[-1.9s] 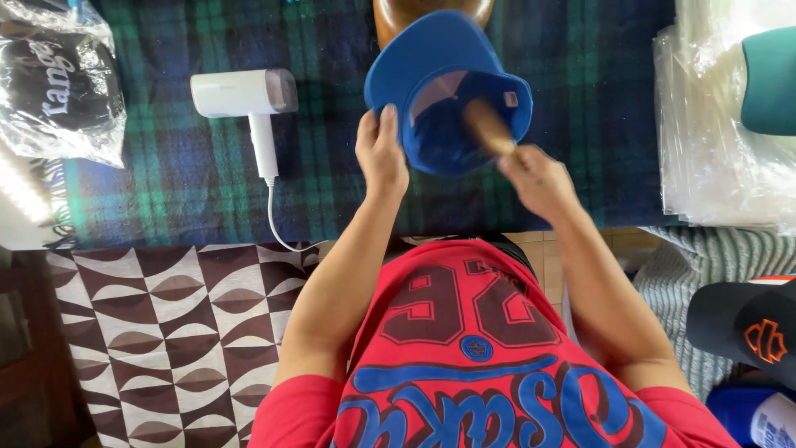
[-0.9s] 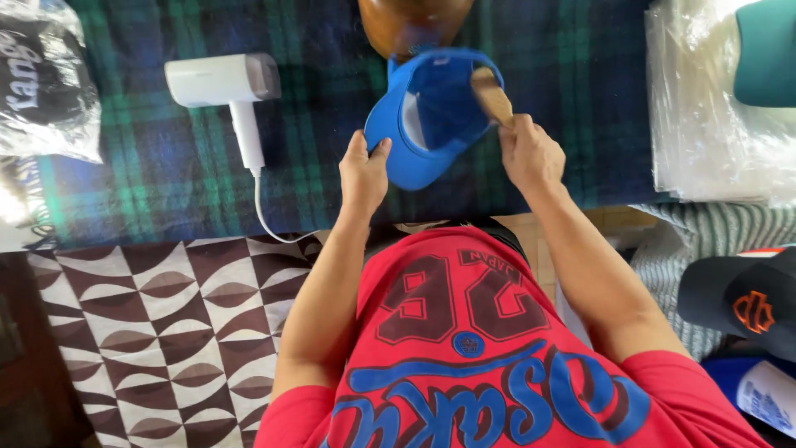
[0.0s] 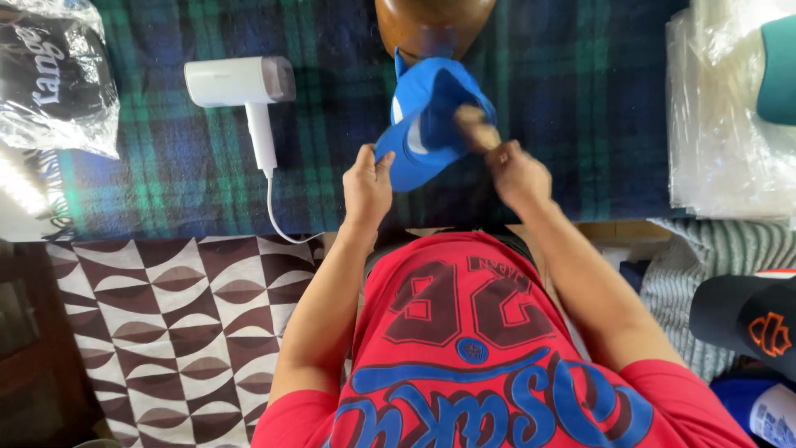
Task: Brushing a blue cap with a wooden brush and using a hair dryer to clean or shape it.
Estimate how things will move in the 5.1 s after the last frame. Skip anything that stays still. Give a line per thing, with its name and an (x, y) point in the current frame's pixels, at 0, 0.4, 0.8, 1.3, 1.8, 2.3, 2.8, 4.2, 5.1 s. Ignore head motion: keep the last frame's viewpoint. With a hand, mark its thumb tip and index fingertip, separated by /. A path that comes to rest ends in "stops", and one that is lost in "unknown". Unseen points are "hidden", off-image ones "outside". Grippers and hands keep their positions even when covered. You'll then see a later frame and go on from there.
blue cap: (433, 122) (432, 121) (443, 129) (445, 129) (445, 128) (448, 129) (441, 127) (438, 95) (427, 118)
wooden brush: (481, 132) (492, 110) (443, 133) (467, 139) (447, 151) (466, 103) (454, 126) (491, 109) (418, 154)
left hand: (389, 156)/(385, 160) (390, 171)/(383, 166) (418, 171)/(403, 165) (416, 173)/(408, 168) (419, 169)/(410, 160) (414, 159)/(408, 161) (419, 115)/(412, 95) (397, 126)/(387, 119) (402, 137)/(388, 120)
right hand: (494, 157)/(506, 159) (498, 135)/(511, 130) (460, 162)/(466, 146) (487, 152)/(494, 150) (462, 158)/(466, 158) (479, 130)/(484, 122) (465, 153)/(473, 143) (496, 142)/(504, 143) (428, 171)/(434, 169)

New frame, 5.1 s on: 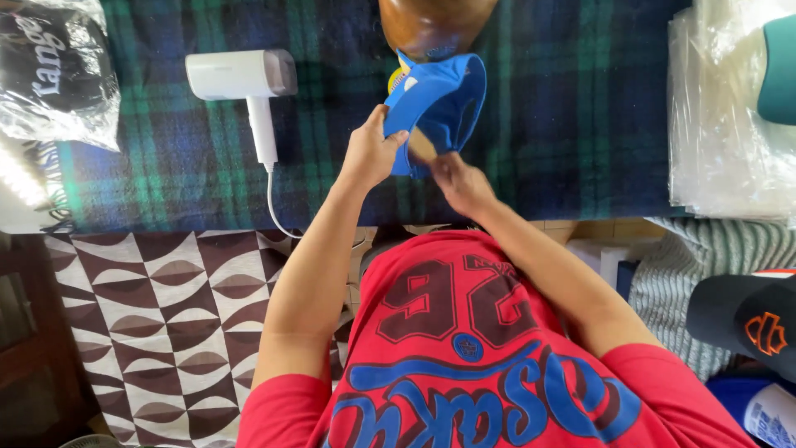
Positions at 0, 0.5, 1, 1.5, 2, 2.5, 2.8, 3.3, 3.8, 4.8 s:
blue cap: (435, 112) (447, 101) (444, 112) (463, 96) (450, 100) (462, 89) (467, 95) (451, 90) (474, 116) (470, 112)
wooden brush: (424, 149) (500, 115) (434, 184) (453, 128) (479, 129) (434, 165) (466, 148) (519, 143) (431, 151) (426, 153)
left hand: (410, 131)/(396, 114) (402, 106)/(389, 84) (431, 73)/(430, 44) (426, 78)/(422, 76) (429, 111)/(388, 74) (431, 80)/(428, 69) (449, 76)/(441, 84) (390, 101)/(388, 99) (440, 167)/(426, 145) (442, 167)/(432, 155)
right hand: (434, 166)/(440, 165) (507, 152)/(516, 150) (455, 198)/(459, 194) (465, 164)/(463, 158) (486, 160)/(490, 154) (443, 180)/(453, 180) (487, 173)/(490, 151) (542, 177)/(540, 168) (452, 176)/(461, 160) (441, 175)/(467, 168)

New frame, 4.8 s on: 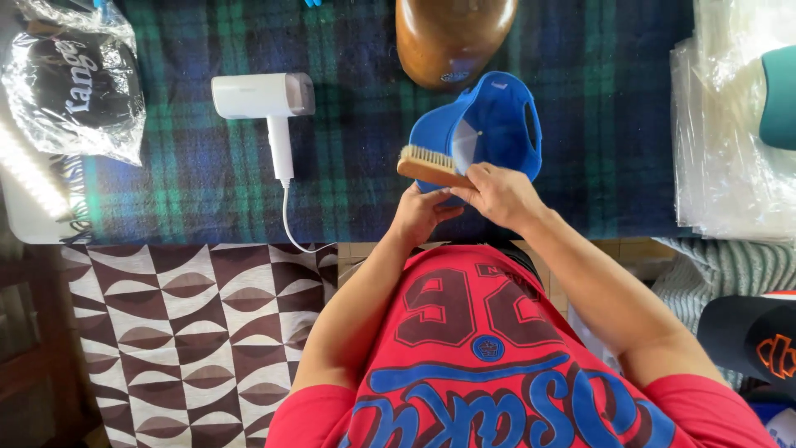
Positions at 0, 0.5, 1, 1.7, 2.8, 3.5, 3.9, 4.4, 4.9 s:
blue cap: (478, 132) (478, 136) (473, 146) (481, 134) (474, 136) (441, 132) (465, 135) (452, 136) (440, 136)
wooden brush: (435, 171) (433, 160) (477, 121) (438, 180) (516, 116) (469, 170) (461, 153) (523, 135) (535, 141)
left hand: (450, 185)/(440, 172) (451, 193)/(442, 181) (454, 197)/(443, 184) (450, 192)/(450, 185) (429, 158)/(425, 152) (407, 162)/(404, 160) (427, 169)/(425, 167) (419, 175)/(418, 173) (402, 173)/(401, 172)
right hand: (450, 192)/(474, 186) (448, 175)/(478, 174) (478, 150)/(502, 160) (457, 196)/(480, 189) (524, 151)/(534, 161) (481, 197)/(502, 199) (476, 180)/(490, 187) (526, 161)/(538, 167) (538, 170)/(551, 164)

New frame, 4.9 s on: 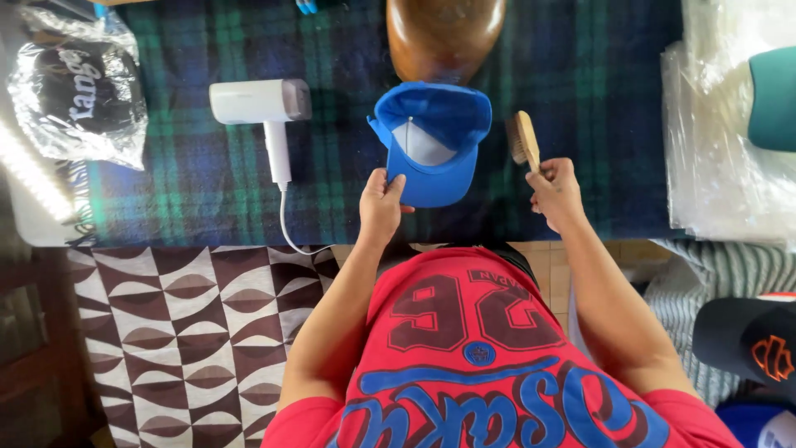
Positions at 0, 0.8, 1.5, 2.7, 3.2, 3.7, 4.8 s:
blue cap: (433, 142) (443, 139) (447, 43) (451, 121) (448, 126) (447, 126) (441, 121)
left hand: (397, 178)/(396, 177) (418, 197)/(405, 176) outside (385, 71)/(402, 67) (410, 168)/(395, 147) (410, 166)/(403, 157) (398, 37)/(406, 52)
right hand: (531, 174)/(544, 168) (484, 115)/(488, 100) outside (499, 63)/(484, 64) (479, 165)/(483, 160) (474, 163)/(477, 160) (479, 27)/(463, 41)

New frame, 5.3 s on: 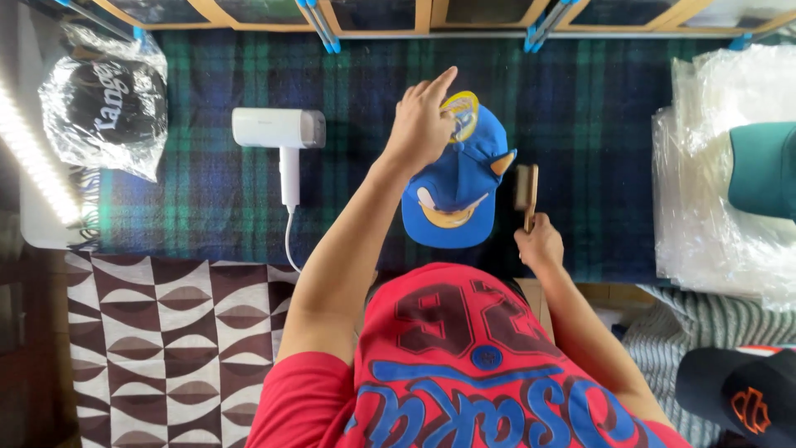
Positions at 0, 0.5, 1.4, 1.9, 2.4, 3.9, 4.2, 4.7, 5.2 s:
wooden brush: (529, 199) (461, 120) (502, 91) (520, 172) (525, 164) (502, 90) (521, 115) (546, 141) (531, 82)
left hand: (445, 113)/(449, 67) (459, 198)/(457, 173) (465, 192)/(455, 163) (462, 192)/(451, 158) (464, 192)/(453, 159) (463, 197)/(453, 162) (460, 196)/(450, 160) (462, 194)/(450, 159) (460, 189)/(448, 161)
right hand: (525, 232)/(531, 223) (493, 155)/(491, 131) (523, 138)/(524, 115) (518, 198)/(518, 189) (529, 188)/(527, 175) (512, 123)/(508, 113) (523, 171)/(520, 159) (543, 181)/(547, 166) (537, 120)/(538, 105)

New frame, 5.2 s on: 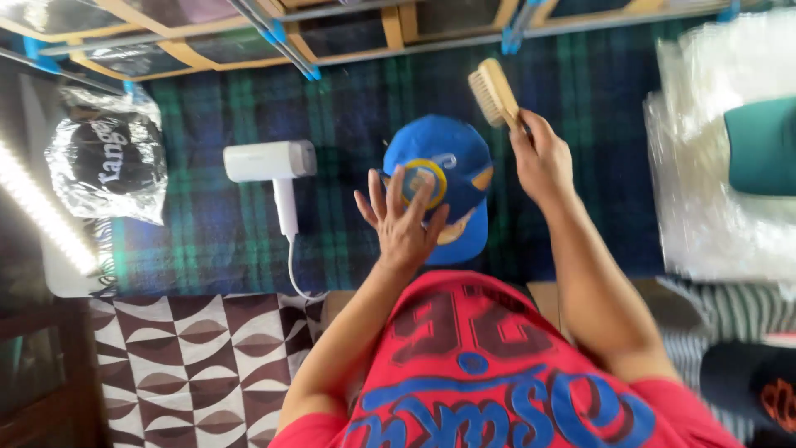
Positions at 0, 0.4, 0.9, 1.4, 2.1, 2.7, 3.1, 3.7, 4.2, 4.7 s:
wooden brush: (499, 100) (390, 129) (405, 115) (416, 105) (383, 213) (372, 194) (364, 159) (373, 209) (405, 136) (436, 109)
left hand: (447, 207)/(431, 181) (410, 167)/(412, 172) (388, 135)/(383, 123) (406, 109)/(398, 116) (378, 215)/(379, 226) (370, 204)/(363, 201) (361, 181)/(348, 167) (372, 224)/(372, 220) (389, 158)/(384, 139) (418, 115)/(413, 119)
right hand: (517, 129)/(518, 113) (416, 198)/(419, 170) (426, 212)/(422, 195) (435, 210)/(426, 195) (428, 213)/(431, 193) (430, 211)/(442, 192) (435, 212)/(445, 195) stops

